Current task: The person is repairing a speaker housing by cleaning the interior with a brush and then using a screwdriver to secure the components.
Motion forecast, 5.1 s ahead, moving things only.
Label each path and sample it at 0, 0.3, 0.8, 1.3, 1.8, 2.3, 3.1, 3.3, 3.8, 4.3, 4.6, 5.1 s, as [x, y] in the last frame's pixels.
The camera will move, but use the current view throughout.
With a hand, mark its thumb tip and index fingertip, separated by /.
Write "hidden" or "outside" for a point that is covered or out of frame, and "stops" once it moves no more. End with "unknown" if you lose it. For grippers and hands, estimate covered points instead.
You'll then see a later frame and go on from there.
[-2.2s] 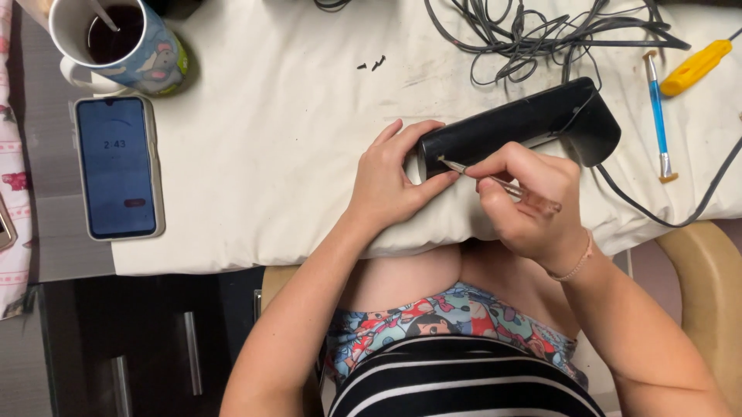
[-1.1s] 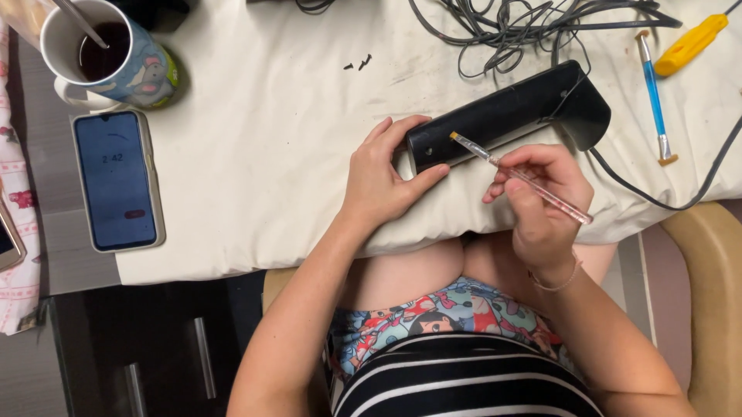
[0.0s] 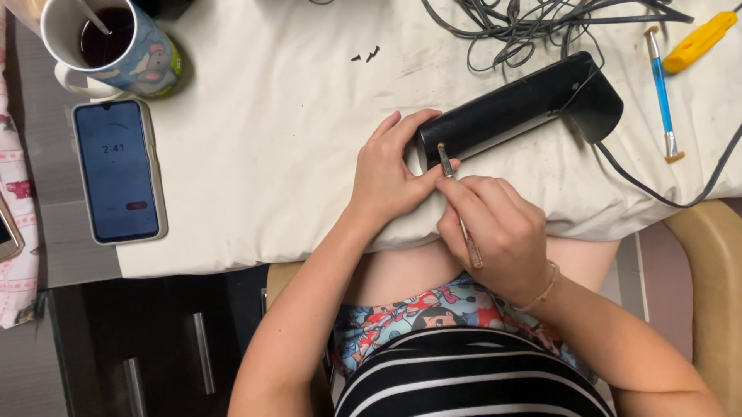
black cylindrical speaker housing: [518, 108] [518, 107] [518, 108] [519, 109] [520, 108] [520, 109] [518, 104] [509, 107] [500, 105] [515, 106] stops
clear-handled small brush: [460, 205] [451, 210] [458, 207] [461, 210] [476, 204] [462, 210] [683, 156] outside [730, 81] stops
blue double-ended brush: [662, 95] [662, 95] [662, 95] [662, 95] [662, 95] [662, 95] [662, 95] [662, 95] [677, 84] [523, 190] [514, 197] [505, 203]
left hand: [454, 164]/[441, 111] [456, 164]/[440, 112] [455, 163]/[440, 111] [455, 166]/[440, 114] [451, 167]/[439, 114] [454, 167]/[442, 113] [458, 159]/[439, 115] [457, 158]/[436, 114] [447, 160]/[426, 103] [461, 161]/[445, 103] stops
right hand: [456, 196]/[438, 184] [449, 202]/[437, 190] [455, 200]/[439, 191] [459, 202]/[448, 195] [468, 195]/[453, 186] [451, 200]/[448, 192] [677, 137]/[677, 132] outside [672, 116]/[681, 112] [534, 212]/[515, 192] [525, 218]/[498, 194] [511, 217]/[500, 198]

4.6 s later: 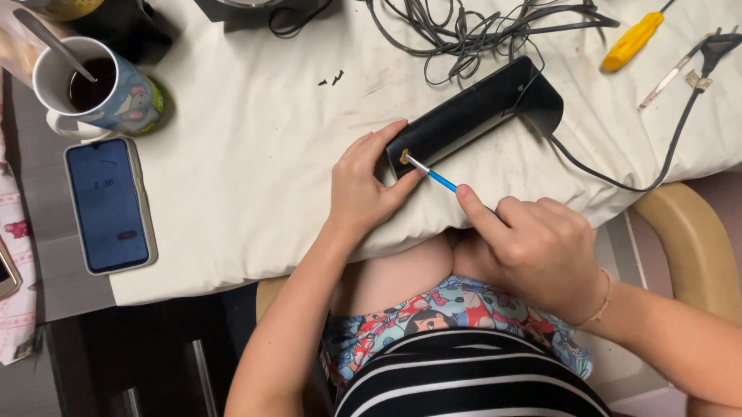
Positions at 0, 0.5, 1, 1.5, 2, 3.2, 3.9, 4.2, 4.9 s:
blue double-ended brush: [466, 195] [458, 206] [523, 158] [485, 210] [463, 196] [460, 207] [502, 230] [491, 203] outside
left hand: [426, 169]/[406, 120] [428, 171]/[408, 123] [427, 171]/[406, 122] [426, 170]/[403, 120] [426, 169]/[404, 120] [425, 168]/[405, 125] [430, 171]/[407, 124] [430, 167]/[405, 123] [409, 158]/[391, 126]
right hand: [486, 215]/[460, 195] [478, 216]/[466, 199] [524, 178]/[509, 179] [480, 191]/[455, 161] [453, 174]/[461, 164] [436, 176]/[426, 170] [466, 189]/[458, 193] [442, 172]/[431, 171] outside

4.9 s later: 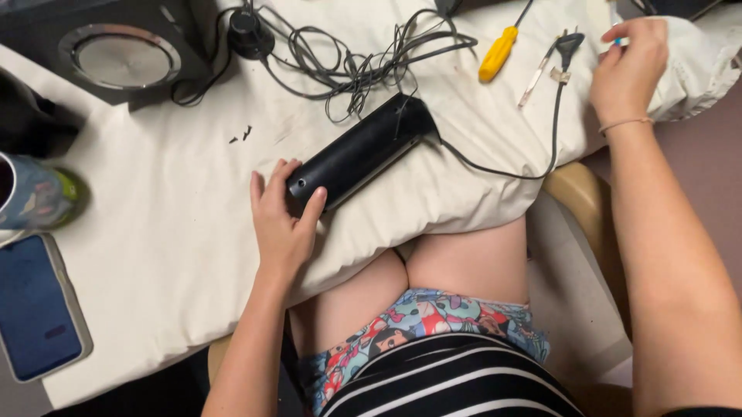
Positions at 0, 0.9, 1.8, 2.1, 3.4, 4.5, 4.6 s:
blue double-ended brush: [619, 38] [540, 40] stops
yellow screwdriver: [500, 52] [526, 36] [332, 90] [337, 97] [367, 74] [300, 208] [331, 234]
small black screw: [233, 140] [231, 141] [256, 162] [258, 160] [278, 146] [270, 233] [280, 230]
left hand: [320, 189]/[299, 163] [229, 140]/[235, 140] [252, 161]/[256, 161] [257, 161]/[258, 160] [329, 215]/[284, 156] [323, 216]/[291, 161] [322, 217]/[291, 164]
right hand: [624, 56]/[611, 36] [524, 35]/[524, 19] [294, 99]/[309, 95] [297, 105]/[315, 98] [340, 70]/[347, 74] [322, 221]/[314, 192] [358, 236]/[351, 224]

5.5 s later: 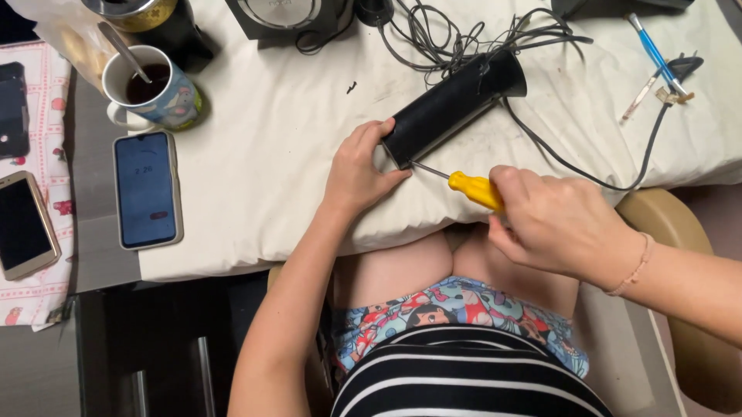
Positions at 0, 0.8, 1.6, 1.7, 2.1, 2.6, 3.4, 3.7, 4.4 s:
yellow screwdriver: [479, 190] [464, 195] [485, 175] [491, 171] [483, 184] [475, 197] [501, 187] [501, 190] [508, 187]
right hand: [493, 212]/[510, 188] [479, 198]/[482, 195] [479, 181]/[530, 191] [491, 168]/[528, 187] [489, 186]/[507, 179] [490, 207]/[478, 199] [496, 190]/[503, 172] [502, 191]/[504, 174] [499, 194]/[505, 179]

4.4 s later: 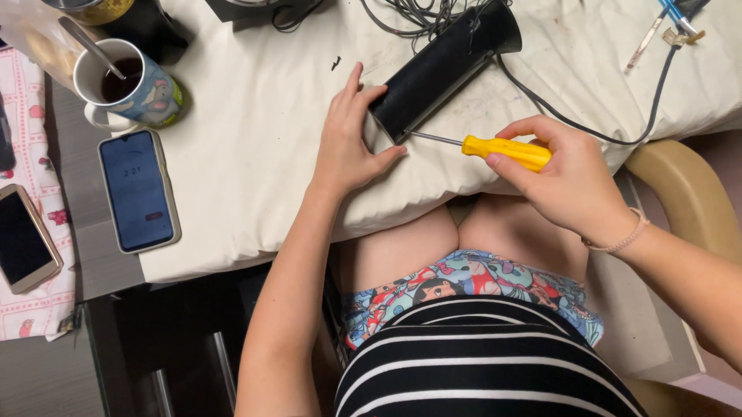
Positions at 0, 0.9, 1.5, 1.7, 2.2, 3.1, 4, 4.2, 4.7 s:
yellow screwdriver: [502, 152] [518, 142] [512, 143] [511, 142] [513, 144] [502, 156] [535, 142] stops
left hand: [405, 149]/[384, 92] [399, 124]/[401, 124] [394, 125]/[398, 124] [392, 128]/[395, 128] [403, 136]/[404, 120] [405, 154]/[390, 93] [410, 133]/[411, 129] stops
right hand: [493, 160]/[499, 144] [509, 149]/[509, 134] [506, 151]/[504, 134] [504, 160]/[500, 127] [503, 154]/[503, 135] [497, 168]/[492, 141] [525, 159]/[522, 131] stops

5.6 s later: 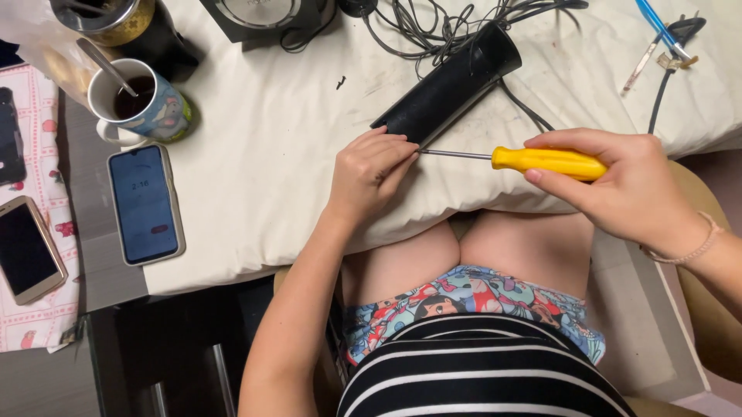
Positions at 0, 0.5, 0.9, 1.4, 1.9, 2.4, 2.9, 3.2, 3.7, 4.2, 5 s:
yellow screwdriver: [541, 162] [558, 161] [557, 162] [556, 163] [555, 163] [543, 165] [520, 167] [511, 168] [535, 162] [543, 163] [531, 161]
left hand: [412, 153]/[416, 151] [414, 152]/[420, 149] [416, 152]/[421, 150] [414, 152]/[422, 149] [415, 153]/[420, 152] [427, 177]/[408, 103] [413, 168]/[405, 109] [414, 170]/[404, 110] [424, 157]/[418, 140] [417, 149]/[423, 144] [415, 154]/[427, 141]
right hand: [535, 176]/[531, 146] [549, 173]/[546, 149] [547, 174]/[545, 147] [546, 173]/[543, 147] [545, 186]/[537, 149] [532, 184]/[526, 151] [511, 181]/[504, 153] [505, 182]/[496, 155] [526, 181]/[521, 148] [533, 183]/[527, 148] [521, 169]/[524, 152]

